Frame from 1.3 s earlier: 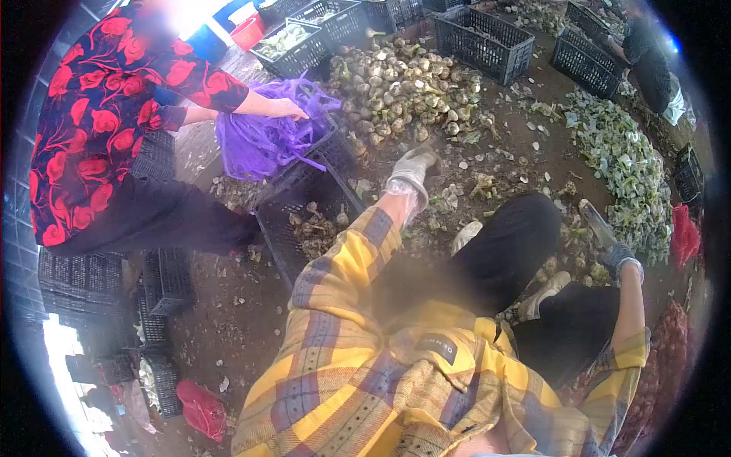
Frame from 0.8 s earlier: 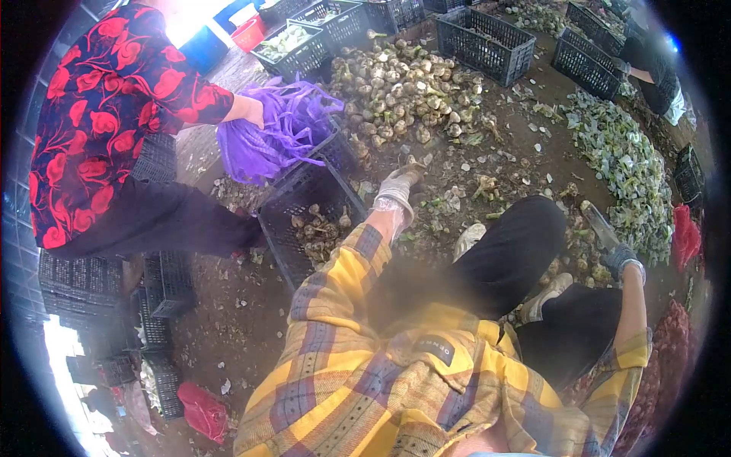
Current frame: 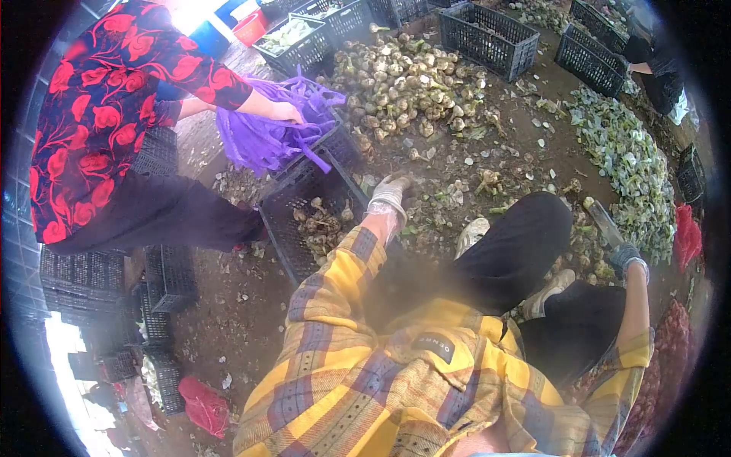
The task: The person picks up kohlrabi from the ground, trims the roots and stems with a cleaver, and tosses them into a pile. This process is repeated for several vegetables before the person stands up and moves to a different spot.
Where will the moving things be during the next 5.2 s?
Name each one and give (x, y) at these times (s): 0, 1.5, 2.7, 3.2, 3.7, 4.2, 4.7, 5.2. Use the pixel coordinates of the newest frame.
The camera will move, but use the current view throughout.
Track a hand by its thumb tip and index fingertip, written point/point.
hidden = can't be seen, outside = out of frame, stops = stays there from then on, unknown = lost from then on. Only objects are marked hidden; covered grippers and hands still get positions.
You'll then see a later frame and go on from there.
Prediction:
steel cleaver: (604, 224) (605, 225) (606, 224) (608, 224) (610, 225) (614, 226) (648, 233) (602, 222)
left hand: (409, 180)/(406, 173) (409, 201)/(408, 196) (407, 206)/(405, 202) (403, 208)/(401, 203) (401, 211)/(399, 204) (430, 150)/(431, 146) (579, 168)/(573, 174) (592, 211)/(589, 209)
right hand: (610, 255)/(618, 254) (609, 256)/(618, 253) (610, 257)/(616, 255) (611, 255)/(618, 252) (609, 258)/(618, 255) (616, 259)/(621, 259) (639, 251)/(640, 261) (595, 240)/(599, 248)

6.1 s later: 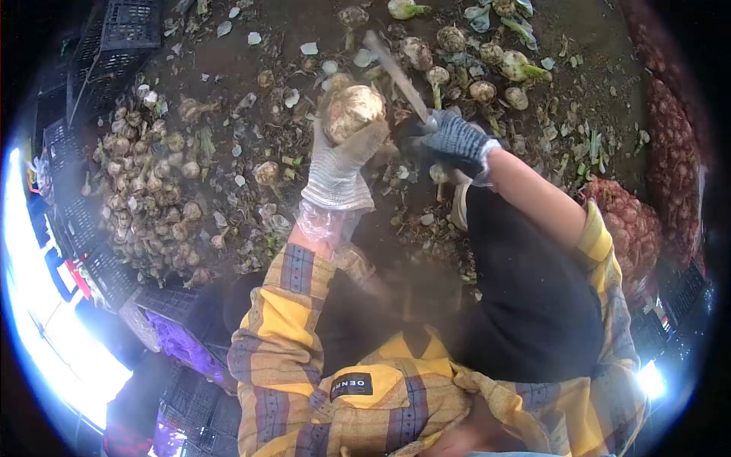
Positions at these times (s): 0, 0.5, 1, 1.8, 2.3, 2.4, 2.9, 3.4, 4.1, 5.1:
steel cleaver: (396, 75) (382, 129) (361, 175) (367, 164) (392, 78) (389, 91) (425, 80) (458, 71) (471, 56) (366, 163)
large pale kohlrabi: (354, 112) (363, 124) (370, 134) (364, 136) (278, 73) (278, 62) (362, 61) hidden hidden hidden
large brownish kohlrabi: (416, 53) (416, 53) (416, 53) (416, 53) (416, 53) (416, 53) (416, 53) (416, 53) (419, 52) (377, 123)
left hand: (383, 123)/(351, 88) (392, 146)/(367, 103) (377, 139)/(359, 105) (396, 166)/(363, 115) (286, 66)/(283, 61) (272, 54)/(278, 51) (372, 57)/(362, 52) (79, 156)/(88, 150) (432, 70)/(398, 36) (392, 153)/(362, 107)
right hand: (409, 140)/(419, 138) (436, 153)/(444, 135) (426, 189)/(433, 163) (429, 172)/(438, 152) (400, 141)/(402, 169) (394, 158)/(396, 185) (413, 151)/(400, 158) (443, 110)/(436, 132) (459, 108)/(463, 127) (429, 176)/(434, 159)

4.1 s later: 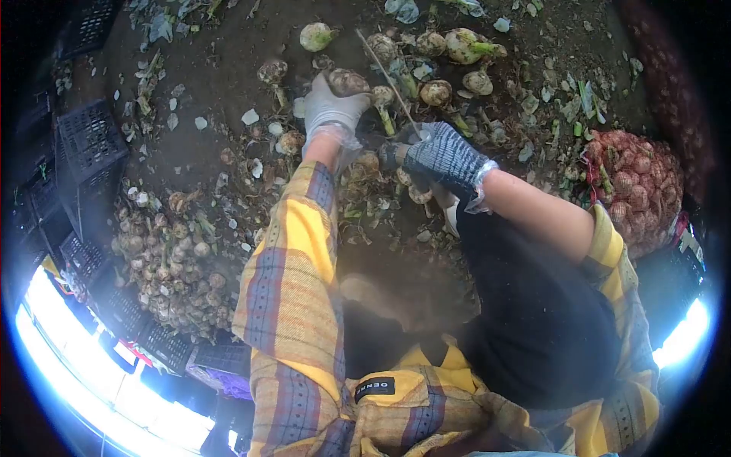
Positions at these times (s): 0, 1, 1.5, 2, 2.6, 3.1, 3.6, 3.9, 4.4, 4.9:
steel cleaver: (388, 82) (322, 240) (327, 230) (336, 213) (315, 167) (297, 192) (322, 165) (333, 139) (353, 94) (327, 147)
large brownish kohlrabi: (347, 83) (314, 207) (309, 207) (300, 211) (208, 211) (215, 199) (197, 238) hidden hidden hidden
dark muddy kohlrabi: (272, 71) (272, 71) (272, 71) (272, 71) (272, 71) (272, 71) (272, 71) (272, 71) (272, 71) (254, 161)
left hand: (367, 100)/(320, 75) (336, 232)/(297, 193) (338, 229)/(298, 188) (321, 225)/(295, 193) (197, 212)/(209, 191) (193, 204)/(212, 182) (175, 235)/(188, 235) (113, 284)/(119, 278) (291, 69)/(251, 81) (286, 166)/(245, 142)
right hand: (390, 158)/(408, 167) (383, 236)/(388, 212) (387, 228)/(393, 205) (393, 215)/(397, 191) (342, 230)/(360, 245) (328, 246)/(338, 277) (341, 214)/(351, 230) (347, 194)/(358, 215) (371, 167)/(391, 188) (359, 186)/(381, 160)

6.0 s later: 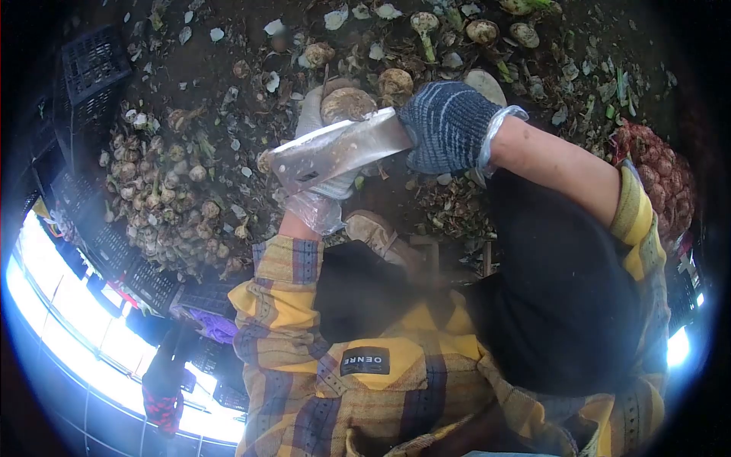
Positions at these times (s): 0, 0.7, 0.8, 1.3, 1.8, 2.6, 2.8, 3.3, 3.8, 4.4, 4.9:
steel cleaver: (340, 150) (395, 34) (376, 26) (365, 63) (390, 49) (449, 18) (429, 28) (367, 144) (365, 146) (394, 53) (392, 64)
dark muddy kohlrabi: (347, 107) (242, 88) (229, 80) (248, 58) hidden hidden hidden hidden hidden hidden hidden
tan kohlrabi: (395, 83) (395, 83) (395, 83) (395, 83) (395, 83) (392, 98) (384, 94) (361, 113) (360, 116) (295, 101) (274, 54)
left hand: (325, 96)/(344, 83) (276, 76)/(251, 67) (242, 63)/(240, 62) (259, 40)/(264, 42) (121, 196)/(122, 190) (399, 116)/(376, 82) (399, 112)/(376, 77) (376, 119)/(351, 94) (384, 128)/(356, 99) (330, 95)/(299, 82) (279, 31)/(277, 36)
right hand: (413, 157)/(422, 129) (402, 88)/(414, 103) (399, 103)/(406, 134) (395, 141)/(384, 158) (413, 99)/(414, 120) (440, 67)/(432, 80) (429, 94)/(435, 103) (434, 154)/(443, 133) (434, 154)/(441, 135) (429, 119)/(439, 111) (416, 134)/(420, 158)

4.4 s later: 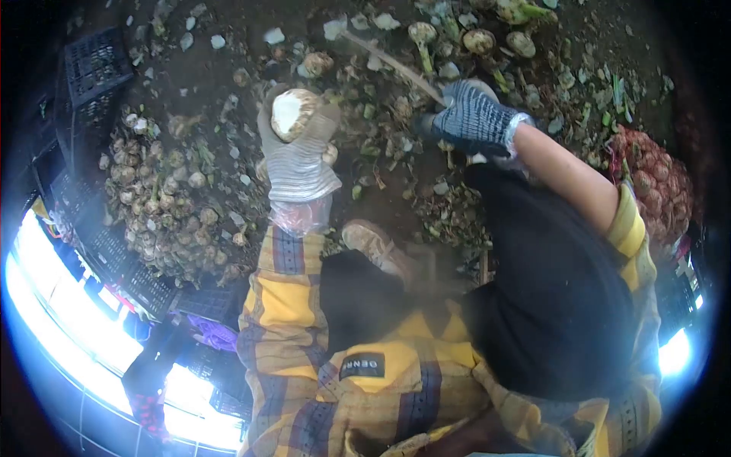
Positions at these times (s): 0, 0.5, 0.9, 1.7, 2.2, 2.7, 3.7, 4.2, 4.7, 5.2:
steel cleaver: (392, 64) (390, 76) (401, 68) (481, 33) (438, 38) (375, 126) (408, 43) (398, 64) (425, 56) (431, 51)
tan kohlrabi: (295, 112) (276, 63) (318, 58) hidden hidden hidden hidden hidden hidden hidden
small green-stemmed kohlrabi: (423, 33) (423, 33) (423, 33) (423, 33) (383, 42) (373, 99) (304, 75) (307, 47) hidden hidden
left hand: (328, 106)/(298, 93) (279, 43)/(278, 46) (325, 41)/(330, 45) (417, 39)/(384, 24) (403, 58)/(374, 32) (397, 114)/(371, 83) (334, 66)/(317, 60) (316, 32)/(324, 38) (166, 140)/(171, 139) (327, 71)/(292, 56)
right hand: (425, 130)/(436, 121) (412, 145)/(416, 169) (415, 121)/(412, 141) (461, 77)/(455, 95) (456, 101)/(461, 93) (441, 149)/(447, 129) (428, 120)/(438, 131) (417, 127)/(420, 153) (428, 107)/(422, 124) (429, 108)/(426, 129)

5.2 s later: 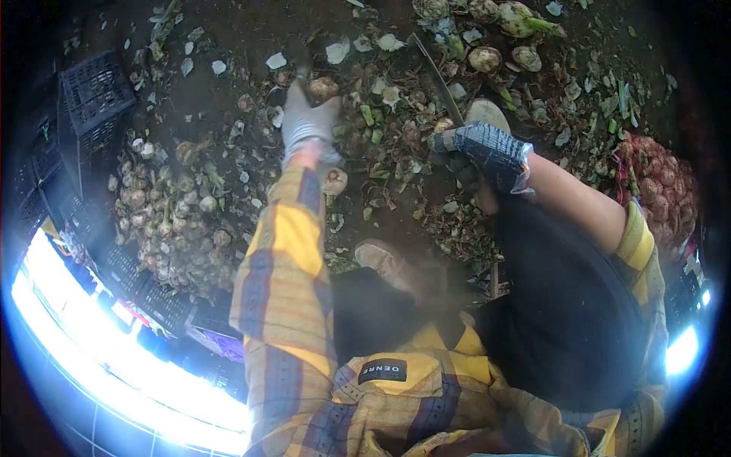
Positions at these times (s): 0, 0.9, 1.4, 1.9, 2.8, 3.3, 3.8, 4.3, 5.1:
steel cleaver: (437, 80) (368, 183) (412, 105) (395, 108) (404, 94) (395, 108) (376, 152) (370, 190) (397, 100)
small tan kohlrabi: (323, 88) (367, 151) (335, 152) (286, 95) hidden hidden hidden hidden hidden
round cream kohlrabi: (333, 181) (333, 181) (333, 181) (333, 181) (333, 181) (332, 177) (372, 169) (377, 160) (340, 153)
left hand: (333, 100)/(296, 84) (389, 171)/(366, 130) (371, 156)/(349, 129) (303, 73)/(310, 78) (269, 194)/(241, 184) (355, 176)/(312, 154) (405, 177)/(381, 145) (396, 184)/(360, 138) (374, 158)/(331, 129)
right hand: (438, 142)/(435, 161) (437, 194)/(443, 169) (444, 149)/(456, 139) (413, 181)/(419, 201) (414, 148)/(419, 166) (415, 170)/(425, 176) (425, 193)/(442, 179) (435, 202)/(443, 183) (430, 158)/(442, 160)

